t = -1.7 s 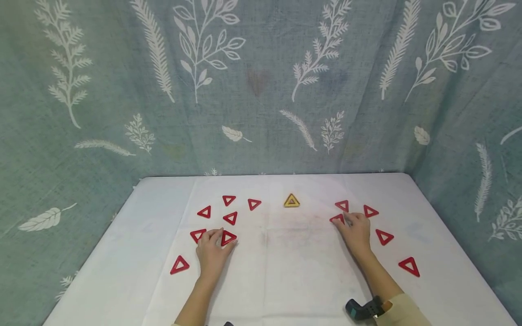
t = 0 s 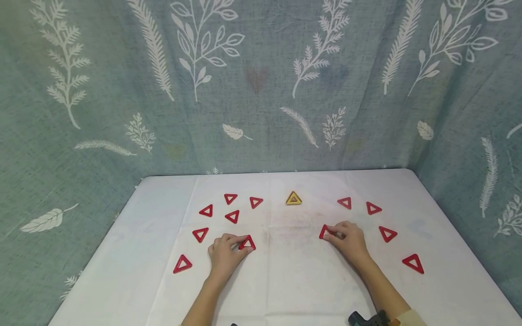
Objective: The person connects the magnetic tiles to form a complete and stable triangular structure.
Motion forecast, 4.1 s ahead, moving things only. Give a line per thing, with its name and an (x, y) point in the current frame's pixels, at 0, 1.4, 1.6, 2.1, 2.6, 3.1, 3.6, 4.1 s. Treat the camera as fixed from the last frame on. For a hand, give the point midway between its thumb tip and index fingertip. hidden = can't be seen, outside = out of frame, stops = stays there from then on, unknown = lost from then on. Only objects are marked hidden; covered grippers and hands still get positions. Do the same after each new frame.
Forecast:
red triangular magnetic tile: (247, 243) (275, 248) (278, 249) (292, 248) stops
red triangular magnetic tile: (325, 233) (311, 247) (309, 248) stops
left hand: (239, 241) (267, 246) (271, 246) (284, 245) (286, 245) (284, 247) (273, 249) (243, 254)
right hand: (316, 231) (300, 246) (298, 247) stops

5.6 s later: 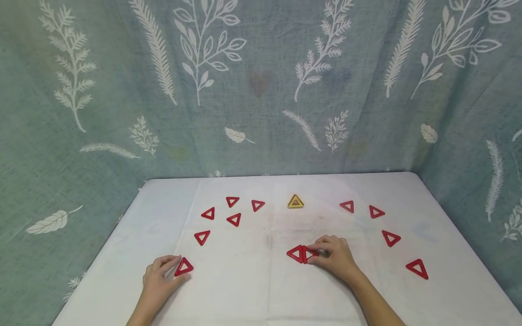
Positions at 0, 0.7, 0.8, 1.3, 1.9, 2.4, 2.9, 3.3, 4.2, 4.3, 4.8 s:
red triangular magnetic tile: (184, 267) (189, 269) (189, 269) (201, 267) (222, 267) (240, 266) (253, 264) (263, 263) (281, 260) (282, 260) (288, 257)
left hand: (176, 264) (183, 267) (184, 267) (194, 265) (214, 265) (233, 263) (248, 262) (256, 261) (274, 258) (276, 258) (281, 255)

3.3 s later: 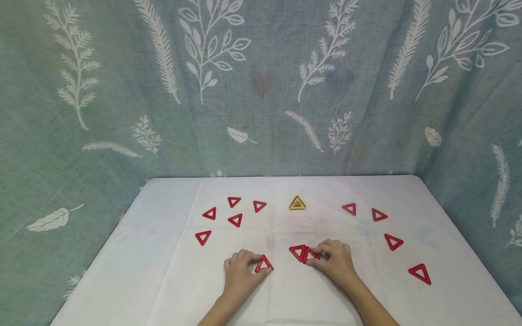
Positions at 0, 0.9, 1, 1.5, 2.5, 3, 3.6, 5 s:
red triangular magnetic tile: (263, 264) (282, 261) (283, 262) (289, 259) stops
red triangular magnetic tile: (236, 220) (236, 220) (236, 220) (236, 220) (236, 220) (236, 220) (237, 219) (247, 221)
left hand: (257, 263) (275, 260) (277, 260) (282, 257) (267, 247) (242, 235) (228, 221) (234, 219)

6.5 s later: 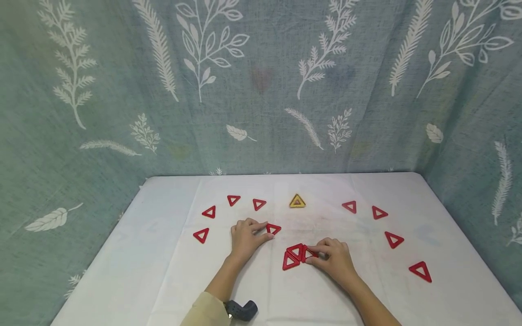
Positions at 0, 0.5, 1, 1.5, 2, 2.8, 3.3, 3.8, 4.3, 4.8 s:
red triangular magnetic tile: (290, 262) (290, 262) (290, 264) (290, 263) (292, 261) (300, 265) stops
red triangular magnetic tile: (273, 229) (286, 236) (291, 242) (292, 241) (292, 239) (290, 244) (291, 243) (292, 243) (295, 245) (296, 247)
left hand: (261, 228) (274, 233) (278, 240) (278, 239) (278, 239) (277, 244) (278, 244) (280, 243) (283, 246) (285, 247)

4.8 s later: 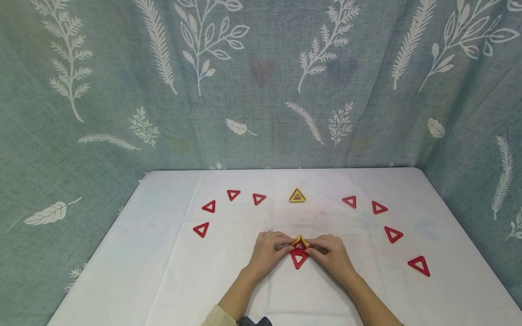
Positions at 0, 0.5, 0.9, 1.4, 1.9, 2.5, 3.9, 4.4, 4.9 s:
red triangular magnetic tile: (299, 246) (299, 250) (300, 252) (296, 250) (297, 250) (298, 253) (296, 249) (298, 242) (300, 229)
red triangular magnetic tile: (304, 243) (305, 249) (306, 251) (301, 253) (301, 253) (299, 252) (296, 247) (298, 240) (300, 227)
red triangular magnetic tile: (299, 259) (296, 261) (294, 259) (286, 250) (289, 248) (294, 249) (293, 245) (295, 238) (297, 225)
red triangular magnetic tile: (296, 242) (298, 244) (298, 246) (299, 245) (299, 245) (302, 247) (301, 244) (302, 237) (304, 224)
left hand: (285, 242) (286, 244) (286, 254) (274, 251) (278, 249) (284, 252) (283, 246) (284, 240) (286, 226)
right hand: (296, 245) (295, 243) (295, 245) (295, 249) (295, 250) (295, 252) (293, 249) (294, 242) (296, 228)

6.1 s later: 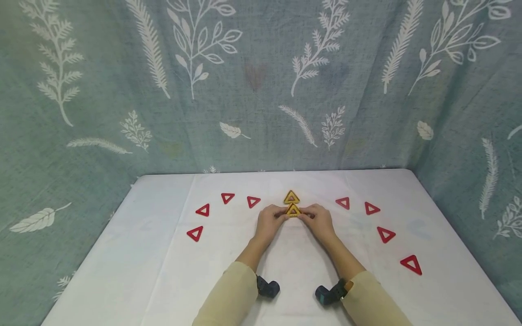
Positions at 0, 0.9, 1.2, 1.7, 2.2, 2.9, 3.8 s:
red triangular magnetic tile: (254, 201) (254, 201) (254, 201) (253, 202) (255, 202) (256, 207) (260, 219)
red triangular magnetic tile: (386, 235) (386, 235) (386, 235) (386, 235) (386, 233) (382, 234) (363, 236)
left hand: (278, 211) (249, 204) (241, 202) (242, 200) (243, 200) (247, 206) (250, 218)
right hand: (289, 212) (301, 221) (310, 227) (346, 228) (372, 227) (372, 234) (355, 236)

